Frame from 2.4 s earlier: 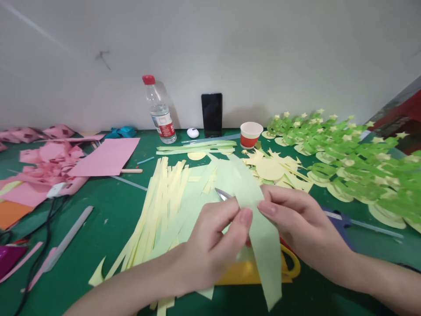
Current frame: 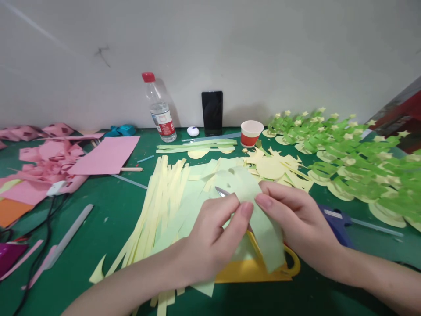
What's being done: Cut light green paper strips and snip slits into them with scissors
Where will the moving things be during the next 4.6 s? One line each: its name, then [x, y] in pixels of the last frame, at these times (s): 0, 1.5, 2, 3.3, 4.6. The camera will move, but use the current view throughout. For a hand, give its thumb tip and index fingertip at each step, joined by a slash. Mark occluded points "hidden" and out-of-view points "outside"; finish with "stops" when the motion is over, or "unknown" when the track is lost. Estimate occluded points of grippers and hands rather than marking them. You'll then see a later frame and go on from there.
light green paper strip, split lengthwise: [255, 204] [255, 211] [254, 216] [256, 212] [253, 201]
left hand: [250, 202]/[234, 236] [250, 203]/[236, 234] [247, 201]/[241, 233] [249, 202]/[240, 234] [251, 202]/[244, 234]
right hand: [252, 198]/[285, 224] [249, 199]/[281, 222] [249, 197]/[279, 222] [251, 196]/[278, 221] [251, 188]/[263, 207]

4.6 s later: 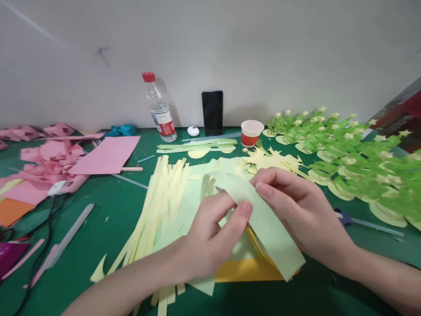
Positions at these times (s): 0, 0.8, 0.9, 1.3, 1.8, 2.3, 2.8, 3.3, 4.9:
light green paper strip, split lengthwise: [253, 200] [256, 202] [255, 202] [249, 189] [250, 189] [250, 189] [245, 180] [243, 177] [205, 138]
left hand: [251, 201]/[244, 233] [248, 199]/[246, 236] [246, 198]/[243, 235] [249, 201]/[239, 235] [244, 191]/[231, 226] [240, 189]/[228, 220] [241, 192]/[226, 221] [241, 191]/[233, 221] [173, 142]/[174, 141]
right hand: [251, 187]/[263, 207] [249, 190]/[267, 216] [250, 186]/[271, 214] [252, 191]/[277, 215] [248, 194]/[274, 215] [249, 195]/[270, 224] [246, 195]/[271, 221] [240, 197]/[265, 215] [252, 123]/[248, 124]

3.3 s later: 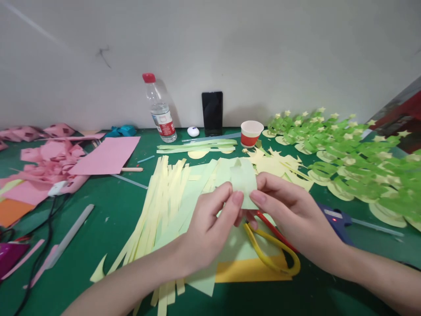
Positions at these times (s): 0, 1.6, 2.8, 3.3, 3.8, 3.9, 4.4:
light green paper strip, split lengthwise: [242, 177] [206, 140] [201, 143] stops
light green paper strip: [182, 214] [182, 214] hidden [191, 202] [232, 213] [235, 213] [254, 211]
left hand: [241, 191]/[233, 221] [173, 142]/[174, 141] unknown
right hand: [239, 197]/[265, 215] [252, 124]/[247, 124] unknown

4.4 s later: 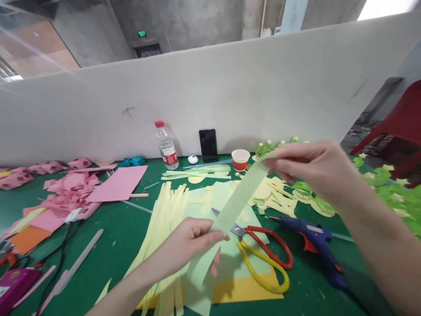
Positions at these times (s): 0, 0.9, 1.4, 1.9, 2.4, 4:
light green paper strip: [227, 218] [210, 246] [208, 260] [223, 232] [230, 223] [222, 252]
left hand: [229, 233]/[219, 258] [236, 194]/[251, 203] [234, 198]/[238, 232] [247, 215]/[251, 228] [238, 214]/[241, 228] [242, 216]/[240, 216]
right hand: [266, 164]/[260, 164] [235, 200]/[233, 208] [238, 203]/[234, 213] [248, 204]/[241, 208] [240, 207]/[246, 213] [243, 212]/[248, 221]

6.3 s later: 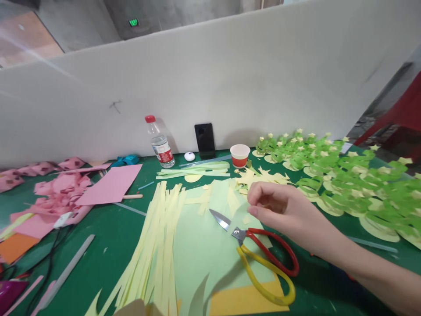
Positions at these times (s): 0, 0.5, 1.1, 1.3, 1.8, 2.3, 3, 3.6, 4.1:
light green paper strip: [220, 250] [229, 249] [214, 254] [214, 251] [239, 217] [249, 244] [244, 235] [242, 231] [239, 234]
right hand: [248, 212]/[257, 215] [253, 220]/[265, 223] [246, 216]/[257, 223] [244, 213]/[255, 219] [245, 211]/[249, 216] [247, 236]/[259, 257] [240, 235]/[238, 243] [266, 231]/[269, 233] [243, 228]/[262, 255]

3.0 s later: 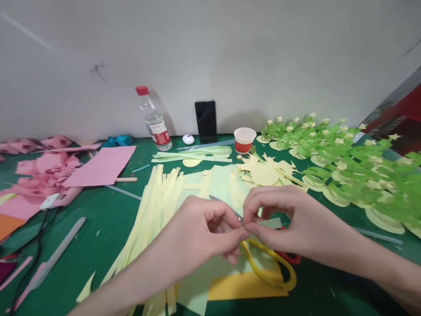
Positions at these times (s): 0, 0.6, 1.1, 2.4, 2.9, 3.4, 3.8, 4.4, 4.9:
light green paper strip: [253, 228] [251, 223] [247, 227] [255, 244] [254, 241] [255, 240] [253, 244] [250, 240] [267, 238]
left hand: [250, 240]/[242, 252] [254, 242]/[238, 244] [246, 228]/[252, 243] [256, 250]/[253, 275] [249, 246]/[238, 270] [253, 240]/[239, 271] [247, 242]/[236, 280] [244, 230]/[236, 259] [236, 234]/[229, 267]
right hand: [248, 227]/[247, 237] [279, 223]/[283, 226] [252, 220]/[274, 251] [264, 250]/[268, 261] [290, 246]/[308, 279] [264, 241]/[262, 248] [271, 239]/[319, 284] [251, 236]/[262, 254] [272, 238]/[306, 271]

